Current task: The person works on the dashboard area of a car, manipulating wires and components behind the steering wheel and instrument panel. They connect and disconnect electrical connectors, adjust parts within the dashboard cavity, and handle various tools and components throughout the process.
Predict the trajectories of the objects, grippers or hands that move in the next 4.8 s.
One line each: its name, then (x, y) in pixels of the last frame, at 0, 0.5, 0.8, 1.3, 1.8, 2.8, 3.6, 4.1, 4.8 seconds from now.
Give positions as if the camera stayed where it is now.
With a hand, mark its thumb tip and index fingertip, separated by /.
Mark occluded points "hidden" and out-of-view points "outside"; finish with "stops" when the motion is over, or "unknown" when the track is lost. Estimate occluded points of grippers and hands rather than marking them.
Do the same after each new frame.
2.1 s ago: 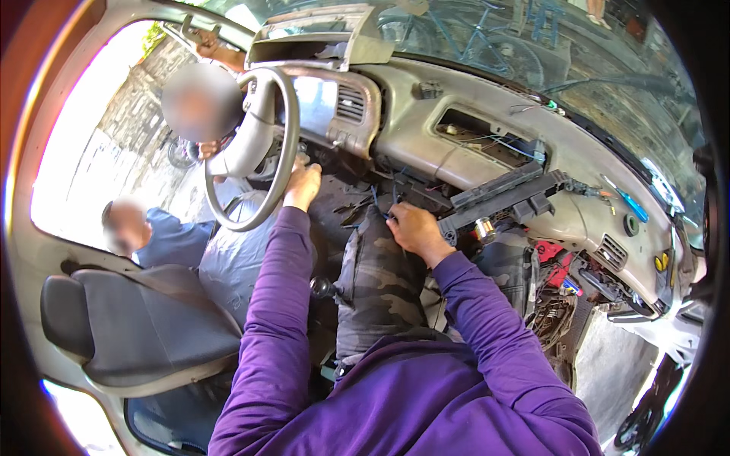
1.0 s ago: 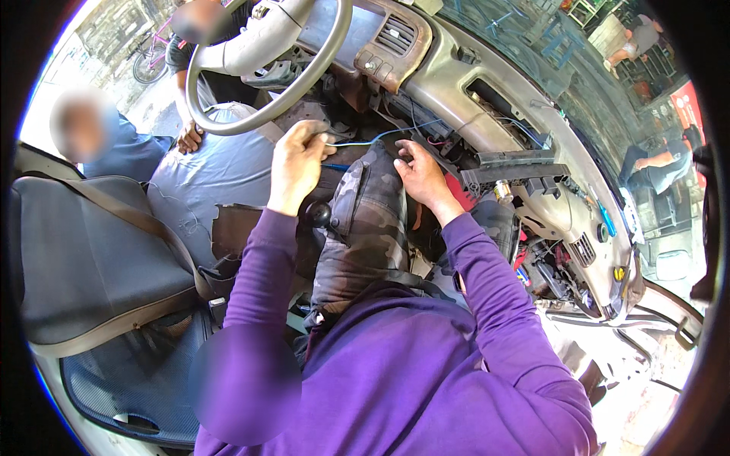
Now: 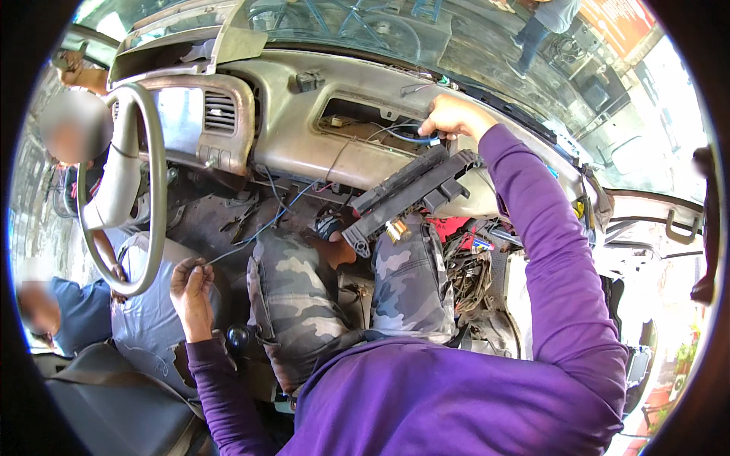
thin blue wire: (279, 213) (254, 203) (218, 245) (149, 378) (237, 282) (279, 198) (266, 181) (251, 197) hidden
left hand: (195, 268)/(192, 262) (177, 268)/(174, 265) (154, 325)/(150, 326) (138, 438)/(116, 441) (201, 292)/(208, 286) (239, 169)/(199, 165) (240, 167)/(219, 173) (241, 170)/(220, 170) (216, 205)/(212, 196)
right hand: (419, 133)/(432, 132) (384, 81)/(384, 71) (377, 74)/(368, 64) (203, 370)/(149, 334) (278, 282)/(278, 273) (278, 180)/(276, 182) (268, 188)/(264, 189) (242, 173)/(242, 170) (238, 175)/(241, 176)

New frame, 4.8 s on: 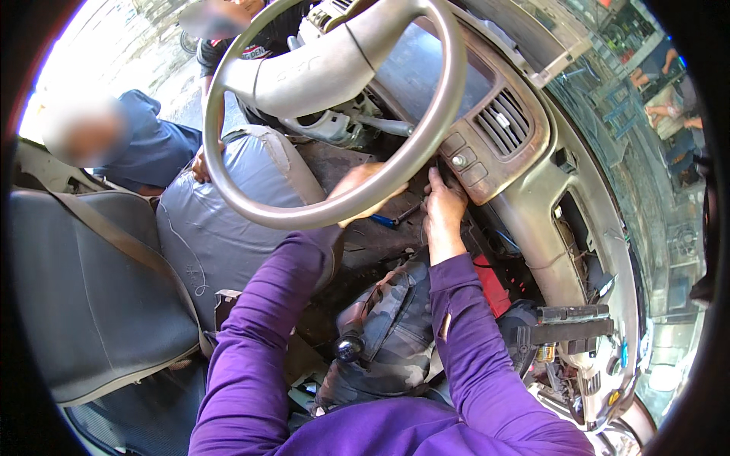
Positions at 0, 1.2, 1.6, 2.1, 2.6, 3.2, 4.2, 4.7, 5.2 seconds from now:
thin blue wire: hidden (420, 202) (425, 201) (433, 199) (466, 208) (477, 221) (464, 218) (447, 207) (434, 192)
left hand: (402, 186)/(400, 172) (405, 163)/(405, 163) (413, 163)/(410, 169) (412, 165)/(407, 169) (356, 226)/(345, 205) (332, 220)/(328, 203) stops
right hand: (431, 169)/(431, 172) (435, 243)/(439, 241) (437, 252)/(442, 249) (451, 253)/(452, 250) (470, 245)/(464, 246) (473, 233)/(468, 233) (462, 228)/(454, 224) (458, 195)/(449, 190) (440, 173)/(434, 171)

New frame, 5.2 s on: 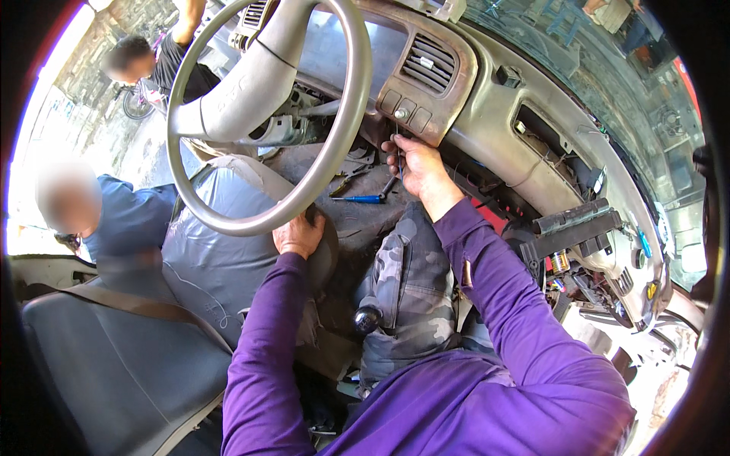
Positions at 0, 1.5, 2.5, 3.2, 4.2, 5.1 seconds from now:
instrument cluster bezel with vent: (406, 60) (394, 59) (391, 59) (384, 62) (395, 59) (395, 57)
left hand: (317, 216)/(307, 204) (335, 113)/(335, 103) (337, 107)/(324, 100) (330, 127)/(326, 108) (354, 256)/(340, 236) (339, 127)/(335, 111)
right hand: (396, 134)/(390, 135) (364, 149)/(365, 141) (368, 157)/(367, 150) (372, 159)/(371, 154) (375, 155)/(377, 148) (354, 160)/(358, 146)

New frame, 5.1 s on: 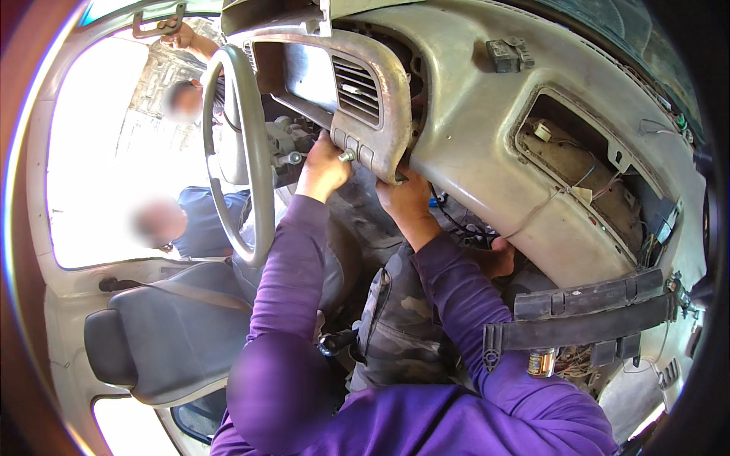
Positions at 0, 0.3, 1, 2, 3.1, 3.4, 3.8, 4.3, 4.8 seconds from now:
instrument cluster bezel with vent: (335, 87) (342, 82) (363, 83) (356, 91) (355, 88) (361, 85) (372, 83) (368, 83) (383, 74)
left hand: (351, 147)/(349, 130) (365, 256)/(366, 220) (259, 96)/(271, 98) (245, 114)/(250, 113) (358, 144)/(339, 131) (346, 142)/(359, 139) (358, 132)/(349, 119) (358, 125)/(358, 115) (384, 140)/(366, 115)
right hand: (372, 178)/(383, 160) (380, 162)/(389, 151) (395, 168)/(394, 165) (401, 173)/(402, 167) (384, 170)/(388, 159) (390, 167)/(391, 158) (394, 164)/(394, 161) (395, 158)/(393, 160) (409, 157)/(411, 152)

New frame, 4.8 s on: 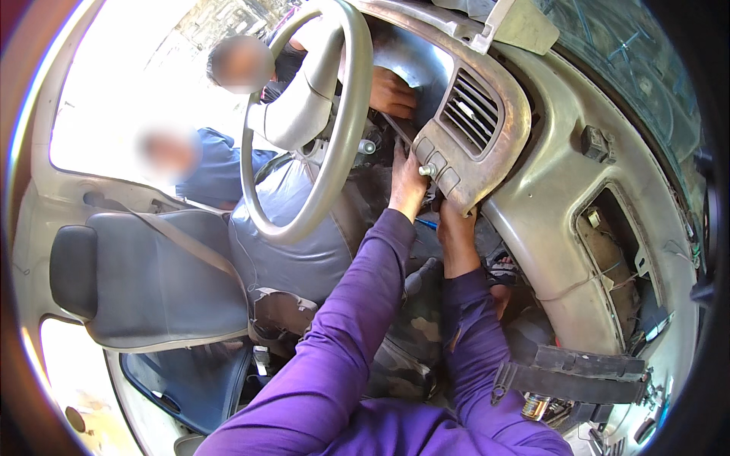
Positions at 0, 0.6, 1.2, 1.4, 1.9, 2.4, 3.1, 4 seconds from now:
instrument cluster bezel with vent: (448, 98) (437, 101) (425, 101) (428, 101) (434, 98) (448, 104) stops
left hand: (426, 161)/(417, 131) (406, 155)/(403, 133) (402, 156)/(393, 136) (386, 141)/(398, 141) (336, 253)/(343, 225) (340, 261)/(338, 228) (347, 257)/(346, 226) (347, 256)/(344, 224)
right hand: (444, 186)/(446, 181) (428, 199)/(439, 191) (421, 196)/(421, 186) (418, 191)/(425, 177) (423, 189)/(425, 182) (447, 189)/(454, 174) (453, 188)/(462, 181) (455, 187)/(459, 174)

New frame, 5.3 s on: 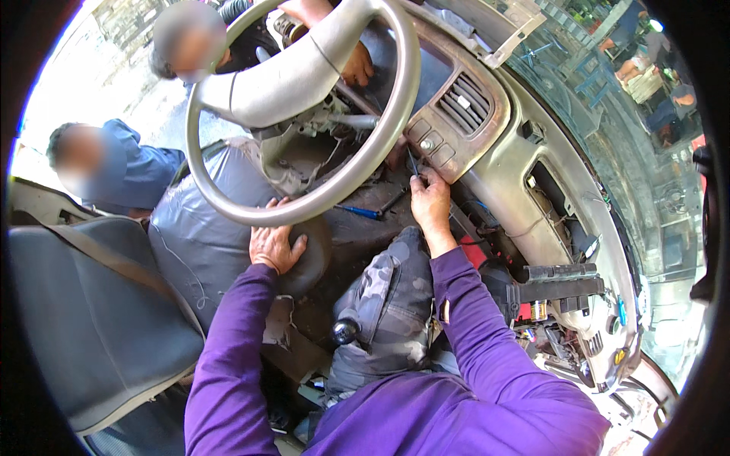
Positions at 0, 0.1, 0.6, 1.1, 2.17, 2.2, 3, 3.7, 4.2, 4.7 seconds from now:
thin blue wire: (413, 163) (416, 167) (415, 177) (414, 184) (404, 156) (404, 151) hidden hidden hidden hidden
left hand: (301, 241)/(292, 206) (301, 240)/(292, 206) (302, 233)/(296, 202) (330, 225)/(328, 207) (416, 172)/(419, 173) (417, 162)/(421, 163) (416, 152)/(415, 138) (458, 156)/(455, 134) (441, 149)/(445, 134) (434, 139)/(435, 129)
right hand: (412, 177)/(417, 172) (417, 184)/(420, 178) (416, 201)/(417, 191) (419, 232)/(426, 208) (495, 238)/(492, 235) (497, 238)/(493, 234) (481, 236)/(483, 230) (468, 321)/(474, 296) (466, 325)/(477, 294) (462, 324)/(469, 300)

